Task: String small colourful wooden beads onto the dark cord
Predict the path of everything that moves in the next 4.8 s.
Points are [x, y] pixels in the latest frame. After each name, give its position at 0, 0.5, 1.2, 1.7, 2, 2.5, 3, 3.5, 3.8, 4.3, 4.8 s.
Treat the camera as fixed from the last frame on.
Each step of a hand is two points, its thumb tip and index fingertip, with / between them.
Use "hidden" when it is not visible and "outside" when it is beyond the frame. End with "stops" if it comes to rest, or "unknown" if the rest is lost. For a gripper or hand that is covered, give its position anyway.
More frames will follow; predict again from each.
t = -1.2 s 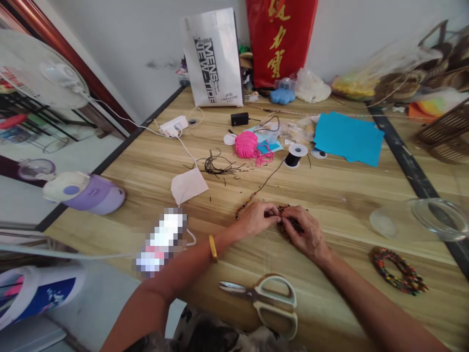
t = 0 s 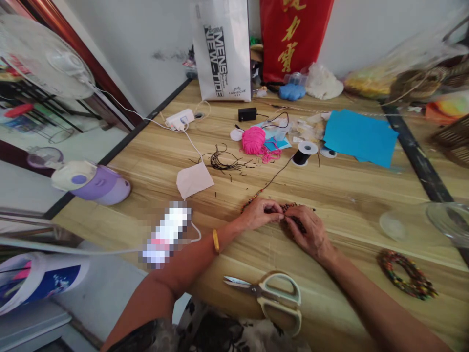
dark cord strung with beads: [248, 202] [248, 203] [248, 203] [248, 202] [248, 201] [257, 194] [250, 200] stops
left hand: [284, 219]/[283, 219] [285, 220]/[283, 219] [281, 219]/[282, 221] [282, 220]/[282, 221] [280, 217]/[278, 221] [274, 208]/[264, 209] [281, 222]/[282, 218] stops

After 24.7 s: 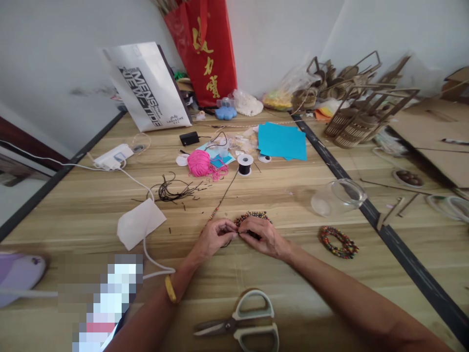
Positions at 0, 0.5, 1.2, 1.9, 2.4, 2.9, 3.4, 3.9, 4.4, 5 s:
right hand: [242, 236]/[239, 236] [242, 236]/[238, 236] [242, 236]/[239, 236] [242, 234]/[237, 234] [242, 237]/[237, 236] [241, 236]/[239, 235] [248, 226]/[244, 225] [237, 233]/[233, 231] [186, 310]/[177, 303] [255, 264]/[246, 257]

